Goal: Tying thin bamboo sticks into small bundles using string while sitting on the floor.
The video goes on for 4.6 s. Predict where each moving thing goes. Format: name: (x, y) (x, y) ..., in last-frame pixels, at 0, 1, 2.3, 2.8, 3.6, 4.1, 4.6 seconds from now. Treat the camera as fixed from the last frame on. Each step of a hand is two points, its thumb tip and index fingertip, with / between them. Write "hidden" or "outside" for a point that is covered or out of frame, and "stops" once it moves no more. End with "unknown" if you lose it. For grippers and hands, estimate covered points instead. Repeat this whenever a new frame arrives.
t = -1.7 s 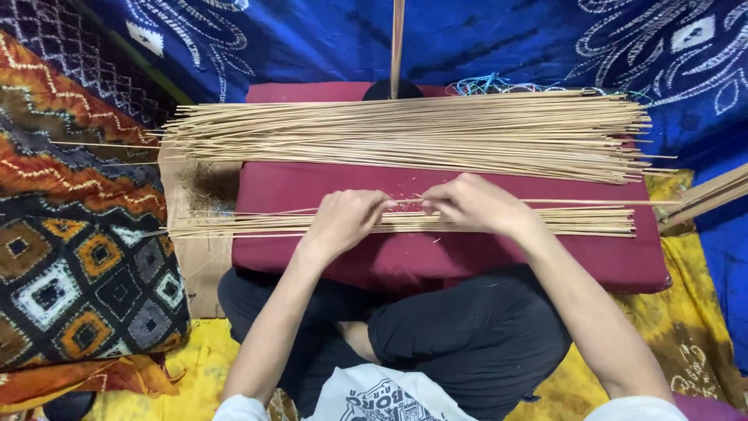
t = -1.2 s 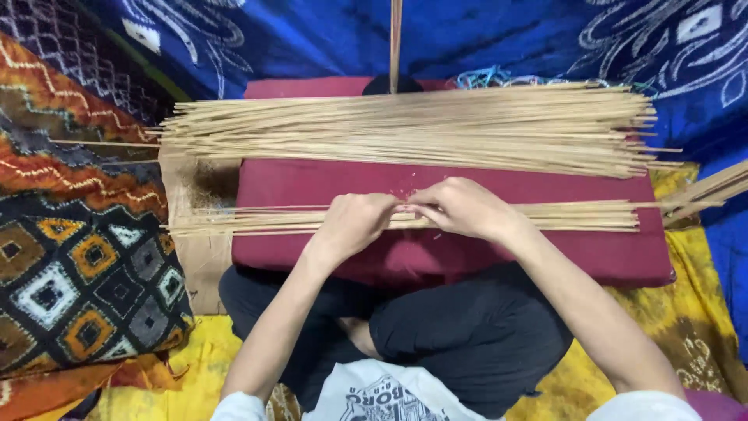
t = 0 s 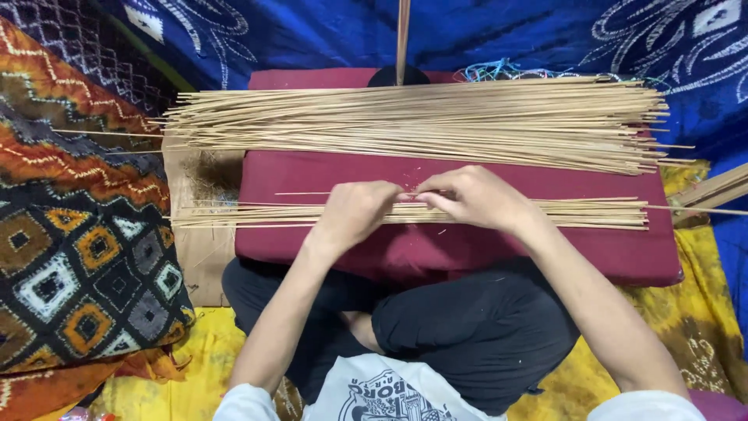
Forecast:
thin bamboo stick: (514, 199) (508, 179) (529, 199) (538, 199) (519, 183) stops
left hand: (394, 200)/(397, 196) (394, 189)/(399, 192) (390, 189)/(397, 185) (396, 191)/(401, 188) (389, 185)/(395, 179) (389, 188)/(399, 184) (385, 190)/(390, 189)
right hand: (428, 199)/(422, 198) (430, 191)/(415, 188) (431, 194)/(418, 191) (436, 195)/(425, 195) (441, 187)/(426, 185) stops

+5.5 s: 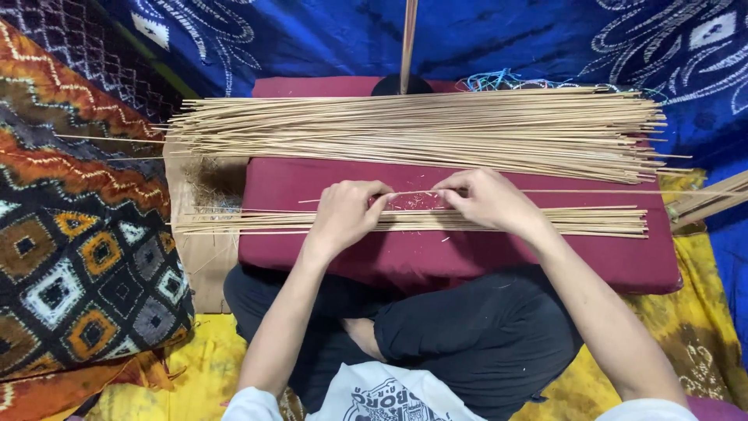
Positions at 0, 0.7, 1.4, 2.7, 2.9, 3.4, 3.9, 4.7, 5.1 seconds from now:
thin bamboo stick: (526, 191) (530, 202) (518, 192) (511, 203) (509, 216) (515, 209) (514, 202) (507, 198) (506, 200)
left hand: (384, 200)/(391, 198) (396, 204)/(403, 201) (394, 197)/(399, 200) (403, 211)/(390, 210) (410, 207)/(414, 205) (406, 209)/(415, 211) (399, 209)/(416, 203) (399, 203)/(404, 203) (403, 207)/(411, 200)
right hand: (447, 198)/(435, 198) (434, 202)/(423, 207) (437, 199)/(425, 199) (438, 211)/(426, 214) (434, 212)/(421, 212) (437, 210)/(428, 216) (441, 205)/(434, 212) stops

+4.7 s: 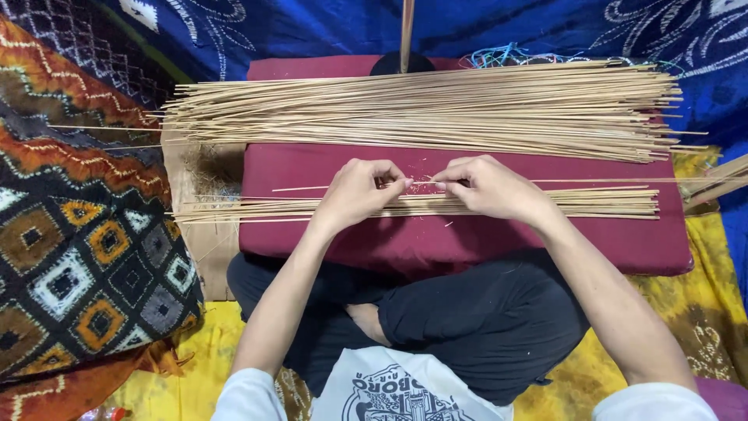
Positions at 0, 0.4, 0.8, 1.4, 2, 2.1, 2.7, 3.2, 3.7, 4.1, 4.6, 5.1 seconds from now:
thin bamboo stick: (512, 180) (512, 182) (514, 180) (527, 195) (538, 195) (539, 195) (552, 200) (550, 196) (518, 179) (492, 194) (457, 194) (421, 186)
left hand: (400, 188)/(406, 188) (405, 191)/(413, 184) (391, 192)/(414, 183) (394, 194)/(399, 192) (365, 199)/(368, 197) (385, 204)/(387, 201) (361, 181)/(363, 183) (343, 178)/(353, 174) (326, 177)/(329, 166) (351, 179)/(358, 172) (371, 184)/(379, 179) (355, 180)/(358, 172)
right hand: (447, 188)/(438, 196) (443, 188)/(436, 195) (446, 186)/(438, 193) (438, 199)/(432, 207) (438, 202)/(422, 206) (427, 209)/(411, 210) (430, 193)/(430, 210) (416, 192)/(414, 201) (433, 185)/(426, 189) (417, 191)/(409, 195) (417, 195)/(409, 200) (423, 190)/(417, 197)

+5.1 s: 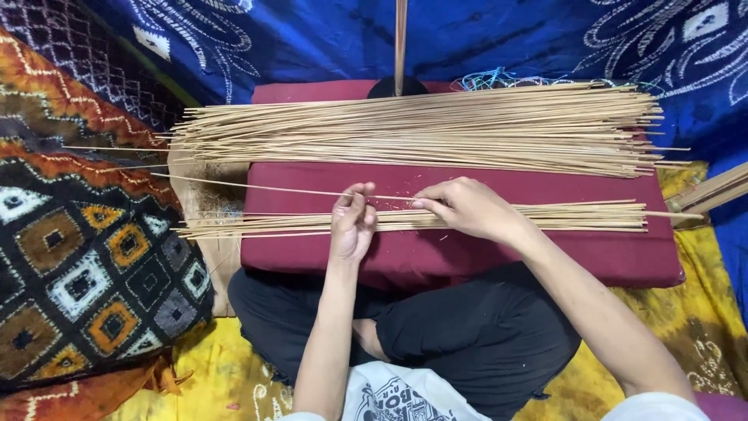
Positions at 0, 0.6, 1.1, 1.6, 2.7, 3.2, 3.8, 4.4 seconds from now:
thin bamboo stick: (421, 200) (384, 199) (346, 202) (317, 205) (290, 209) (259, 208) (228, 205) (219, 198)
left hand: (357, 194)/(360, 186) (377, 197)/(385, 190) (387, 202)/(395, 196) (382, 201)/(390, 193) (397, 203)/(401, 195) (410, 204)/(409, 195) (424, 198)/(427, 189) (433, 196)/(430, 190)
right hand: (424, 203)/(417, 210) (426, 206)/(420, 213) (421, 208)/(421, 221) (430, 207)/(431, 220) (441, 206)/(454, 223) (443, 205)/(462, 222) (445, 199)/(453, 215) (452, 200)/(453, 216)

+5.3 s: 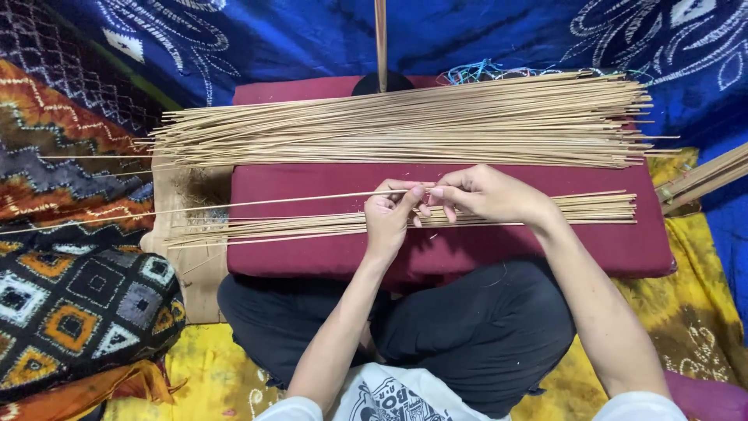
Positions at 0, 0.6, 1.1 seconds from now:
left hand: (422, 186)/(419, 185) (396, 180)/(419, 183) (367, 204)/(367, 175)
right hand: (442, 193)/(448, 220) (431, 194)/(418, 180) (452, 185)/(441, 188)

